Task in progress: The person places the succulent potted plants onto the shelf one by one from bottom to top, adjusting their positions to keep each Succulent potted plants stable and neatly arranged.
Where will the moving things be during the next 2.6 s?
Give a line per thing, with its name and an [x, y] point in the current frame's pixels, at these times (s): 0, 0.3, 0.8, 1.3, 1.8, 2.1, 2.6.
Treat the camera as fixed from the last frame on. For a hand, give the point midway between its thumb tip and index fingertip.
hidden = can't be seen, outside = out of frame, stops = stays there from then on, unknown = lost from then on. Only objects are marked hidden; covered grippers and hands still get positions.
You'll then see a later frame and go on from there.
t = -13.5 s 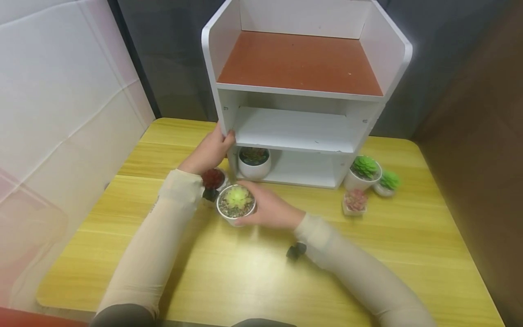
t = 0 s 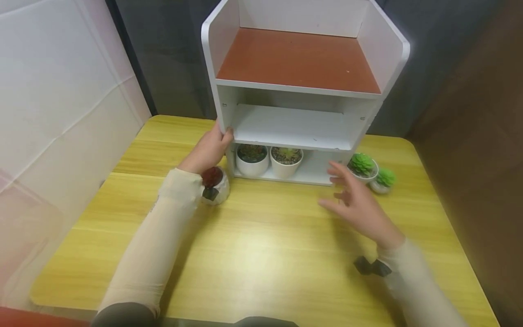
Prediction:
right hand: [312, 180] [320, 181] [325, 182] [335, 181] [346, 181] [348, 181] [352, 181]

